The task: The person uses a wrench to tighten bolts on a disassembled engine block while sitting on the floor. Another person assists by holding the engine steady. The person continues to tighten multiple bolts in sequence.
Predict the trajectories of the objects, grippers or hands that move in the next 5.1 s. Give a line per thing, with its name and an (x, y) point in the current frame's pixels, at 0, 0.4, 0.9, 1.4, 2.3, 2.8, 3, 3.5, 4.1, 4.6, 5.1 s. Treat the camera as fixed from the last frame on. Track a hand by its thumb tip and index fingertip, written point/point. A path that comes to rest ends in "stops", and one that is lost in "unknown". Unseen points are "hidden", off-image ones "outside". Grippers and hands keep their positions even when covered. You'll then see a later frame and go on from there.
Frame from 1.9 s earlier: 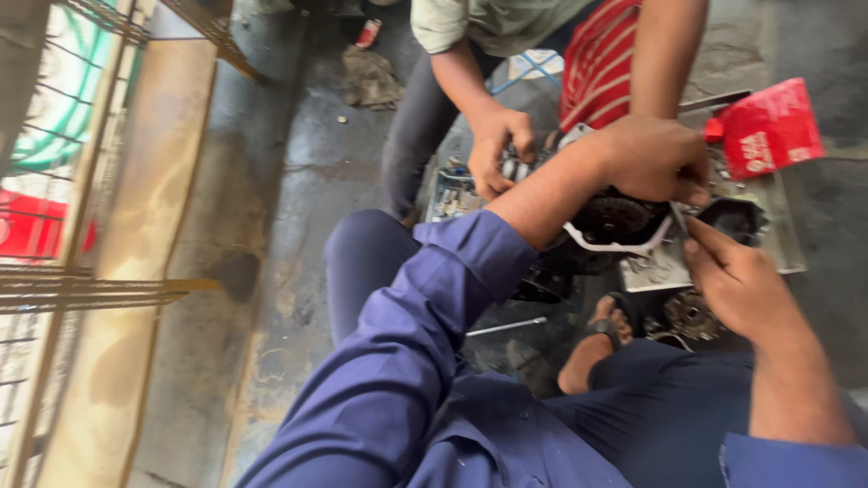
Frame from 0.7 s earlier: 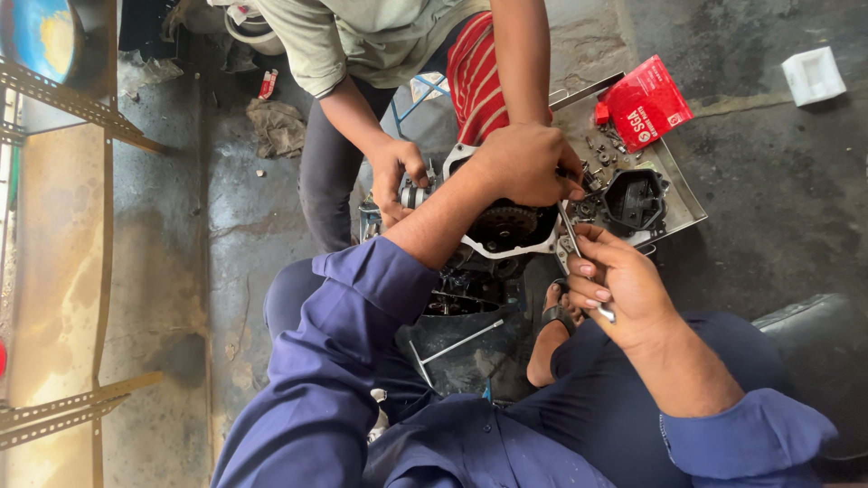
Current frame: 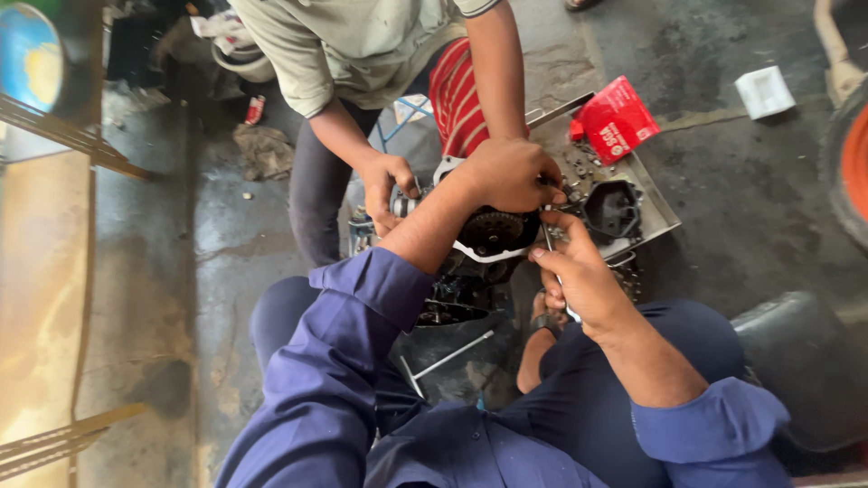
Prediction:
silver metal wrench: (553, 260) (544, 254) (550, 239) (553, 225) (563, 234) (565, 248) (561, 247) (549, 245) (537, 242) (522, 240) (514, 265)
left hand: (558, 199)/(552, 190) (561, 200)/(556, 189) (563, 195)/(555, 182) (567, 194)/(553, 182) (550, 180)/(551, 175) (552, 182)/(552, 177) (547, 196)/(545, 189) (527, 196)/(518, 183) (521, 204)/(496, 181) (506, 203)/(483, 191) (507, 202)/(487, 196)
right hand: (542, 254)/(542, 222) (556, 268)/(555, 213) (566, 250)/(557, 203) (573, 239)/(556, 199) (560, 232)/(546, 200) (561, 234)/(547, 210) (557, 235)/(543, 212) (549, 241)/(535, 212) (540, 239)/(524, 216) (529, 241)/(514, 218) (524, 248)/(510, 235)

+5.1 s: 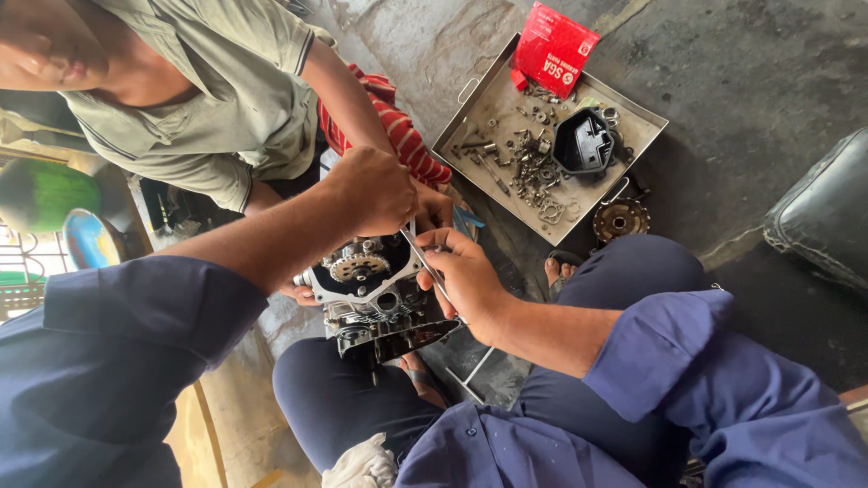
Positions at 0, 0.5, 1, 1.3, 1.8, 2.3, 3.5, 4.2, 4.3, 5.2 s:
silver metal wrench: (430, 272) (451, 269) (472, 193) (478, 158) (453, 167) (457, 168) (460, 168) (463, 256) (463, 258) (469, 254)
left hand: (405, 214)/(388, 216) (432, 210)/(410, 201) (408, 190)/(393, 192) (404, 219)/(411, 210) (407, 214)/(413, 207) (409, 219)/(416, 209) (454, 231)/(447, 224) (409, 206)/(413, 186) (414, 219)/(418, 199) (429, 224)/(430, 210)
right hand: (431, 253)/(417, 246) (436, 238)/(426, 228) (473, 180)/(462, 160) (476, 150)/(468, 132) (450, 163)/(441, 147) (452, 164)/(445, 148) (455, 165)/(450, 149) (448, 242)/(427, 223) (447, 247)/(428, 228) (455, 257)/(444, 230)

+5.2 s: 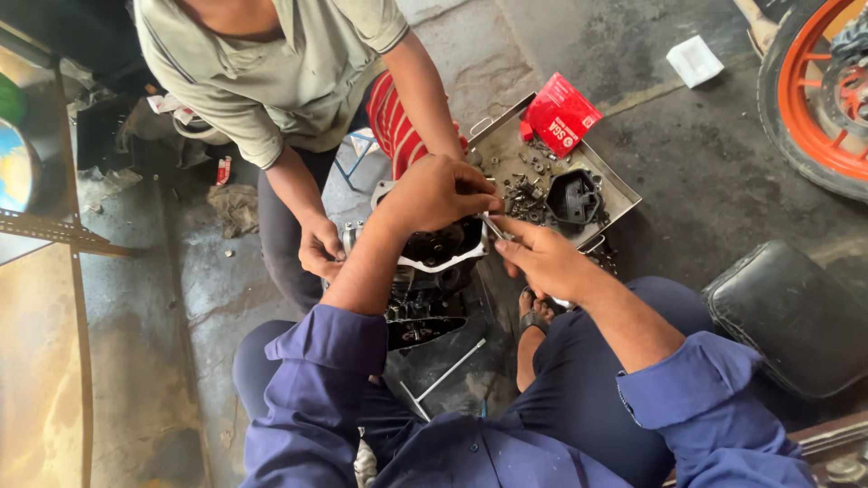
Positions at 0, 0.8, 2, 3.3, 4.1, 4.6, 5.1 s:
silver metal wrench: (510, 244) (497, 230) (492, 240) (488, 238) (490, 239) (491, 243) (494, 245)
left hand: (493, 204)/(491, 195) (497, 199)/(491, 193) (487, 203)/(487, 188) (475, 205)/(492, 204) (487, 211)/(493, 205) (480, 190)/(476, 184) (491, 203)/(482, 194)

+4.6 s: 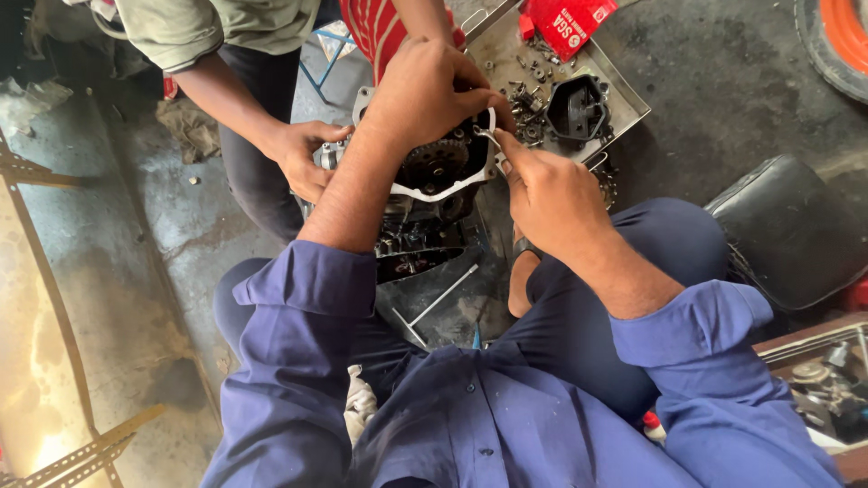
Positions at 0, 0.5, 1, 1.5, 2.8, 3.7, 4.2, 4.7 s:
silver metal wrench: (502, 160) (504, 163) (503, 164) (505, 163) (499, 124) (519, 118) (510, 119) (511, 130)
left hand: (488, 94)/(482, 85) (501, 110)/(489, 99) (501, 120)/(494, 99) (515, 116)/(504, 103) (515, 97)/(510, 92) (517, 99)/(505, 94) (509, 105)/(516, 100) (507, 114)/(517, 107)
right hand: (510, 168)/(494, 133) (513, 169)/(497, 138) (510, 169)/(499, 139) (512, 172)/(499, 131) (509, 147)/(500, 118) (510, 130)/(526, 145) (499, 122)/(515, 133) (504, 133)/(520, 146)

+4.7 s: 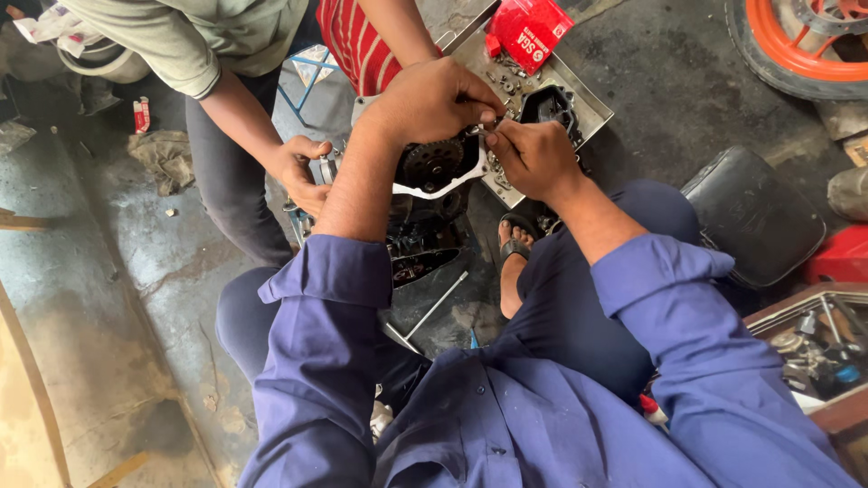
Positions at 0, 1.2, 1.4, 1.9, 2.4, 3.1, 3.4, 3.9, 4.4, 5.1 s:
silver metal wrench: (494, 130) (497, 152) (499, 154) (491, 159) (492, 157) (497, 146) (494, 145) (488, 142) (492, 138) (496, 131)
left hand: (490, 115)/(498, 108) (471, 135)/(453, 128) (466, 136)/(455, 132) (466, 139)/(447, 128) (470, 140)/(440, 139) (487, 152)/(450, 138) (476, 152)/(452, 140) (463, 153)/(439, 143) (464, 137)/(449, 123) (480, 138)/(454, 125)
right hand: (488, 133)/(503, 146) (480, 153)/(489, 150) (476, 200)/(495, 149) (462, 202)/(491, 160) (466, 201)/(490, 157) (484, 149)/(491, 156) (483, 153)/(487, 156) (480, 154)/(489, 157) (487, 150)/(487, 152) (487, 136)/(480, 130)

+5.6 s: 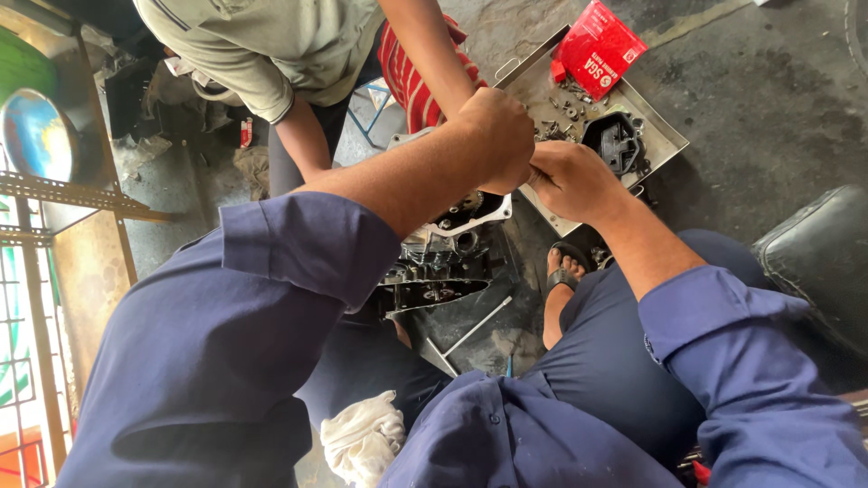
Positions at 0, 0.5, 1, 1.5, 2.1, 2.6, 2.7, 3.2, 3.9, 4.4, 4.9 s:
silver metal wrench: (534, 168) (532, 176) (545, 193) (546, 200) (541, 232) (566, 208) (577, 177) (540, 161) (542, 154) (544, 161) (542, 167)
left hand: (509, 170)/(497, 159) (501, 175)/(486, 171) (495, 180)/(485, 175) (523, 170)/(483, 169) (510, 163)/(497, 160) (556, 154)/(514, 145) (576, 143)/(534, 134) (384, 173)/(373, 187) (410, 166)/(396, 184) (412, 176)/(393, 196) (419, 180)/(398, 179)
right hand: (524, 178)/(518, 167) (521, 180)/(533, 183) (526, 195)/(530, 192) (535, 202)/(534, 200) (536, 209)/(516, 209) (546, 185)/(548, 196) (556, 171)/(565, 187) (518, 171)/(524, 159) (511, 163)/(514, 152) (520, 174)/(521, 166) (517, 175)/(520, 168)

